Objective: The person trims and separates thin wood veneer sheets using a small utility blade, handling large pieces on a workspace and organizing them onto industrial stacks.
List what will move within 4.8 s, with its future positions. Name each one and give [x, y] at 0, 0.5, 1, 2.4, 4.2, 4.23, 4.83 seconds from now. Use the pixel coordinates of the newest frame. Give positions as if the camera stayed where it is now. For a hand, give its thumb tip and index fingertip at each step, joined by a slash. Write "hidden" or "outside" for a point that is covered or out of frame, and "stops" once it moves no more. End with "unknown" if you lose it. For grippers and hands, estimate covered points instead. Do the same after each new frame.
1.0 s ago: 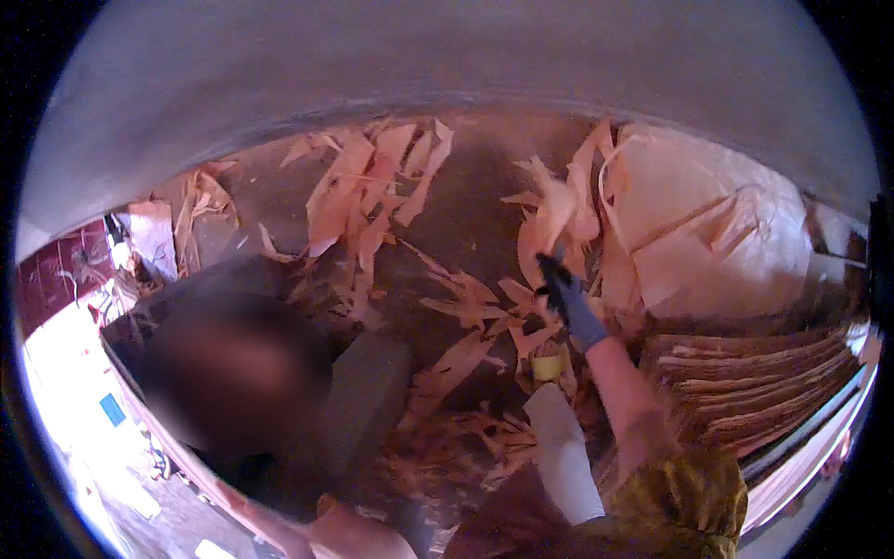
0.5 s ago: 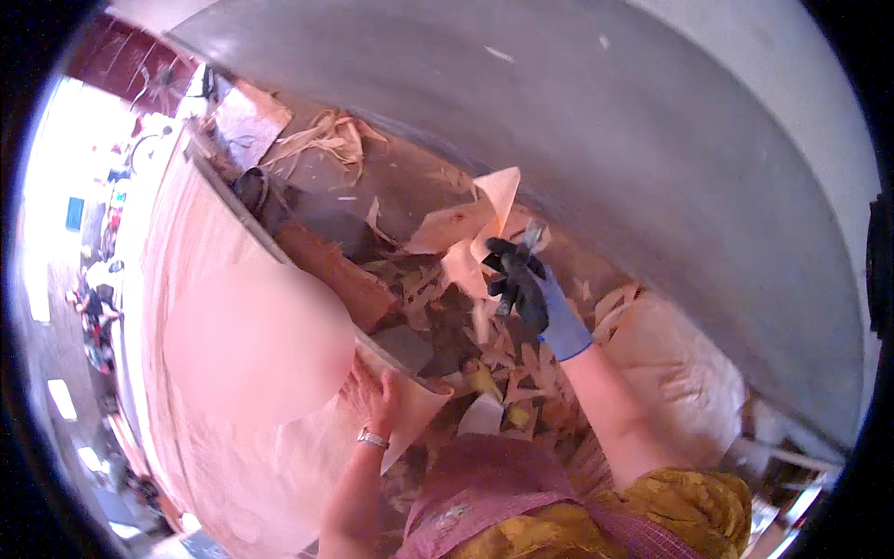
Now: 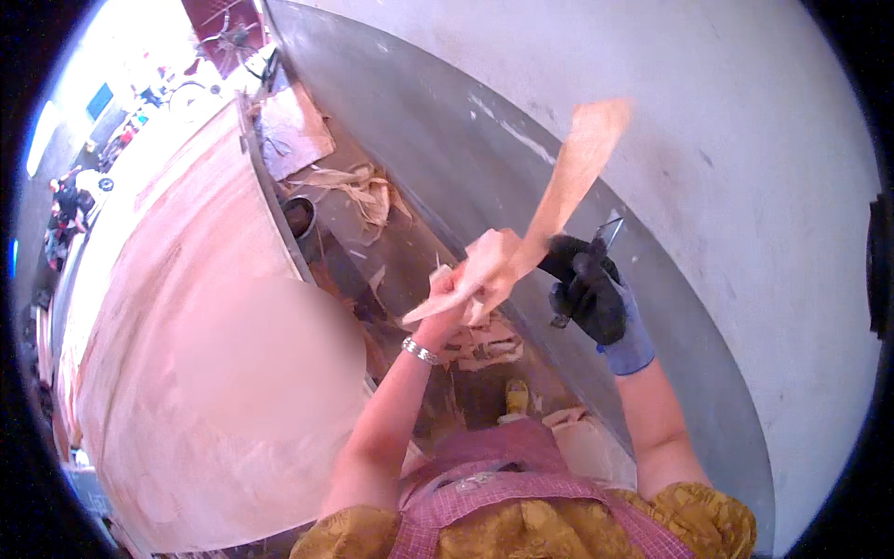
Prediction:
curled wood veneer strip: [534, 240] [396, 239] [452, 167] [332, 135] [223, 318] stops
small utility knife: [596, 252] [496, 154] [410, 88] [298, 56] [476, 7] [476, 4] hidden
white paper tape strip: hidden hidden outside outside [426, 76] [428, 80] [378, 181]
left hand: [481, 282]/[482, 267] [320, 214]/[334, 216] [347, 217]/[324, 204] [347, 211]/[332, 205] outside outside [332, 131]/[335, 148]
right hand: [579, 260]/[556, 241] [456, 249]/[443, 231] [406, 123]/[402, 121] [300, 80]/[297, 80] [445, 16]/[435, 14] [448, 12]/[440, 9] [340, 143]/[327, 120]

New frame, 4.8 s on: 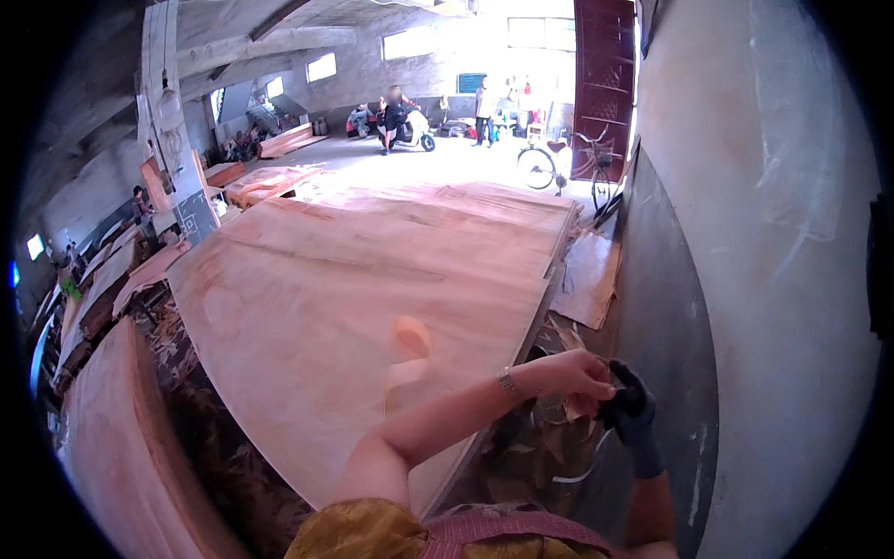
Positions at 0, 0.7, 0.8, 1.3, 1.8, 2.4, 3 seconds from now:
white paper tape strip: [601, 447] [552, 385] [556, 353] [538, 354] hidden hidden [173, 504]
left hand: [614, 391]/[603, 398] [521, 419]/[521, 425] [526, 394]/[525, 401] [517, 370]/[504, 372] [454, 539]/[444, 539] outside [137, 504]/[134, 504]
right hand: [609, 396]/[617, 365] [576, 362]/[571, 354] [580, 325]/[577, 314] [539, 366]/[539, 363] [542, 365]/[546, 363] outside [289, 478]/[290, 473]

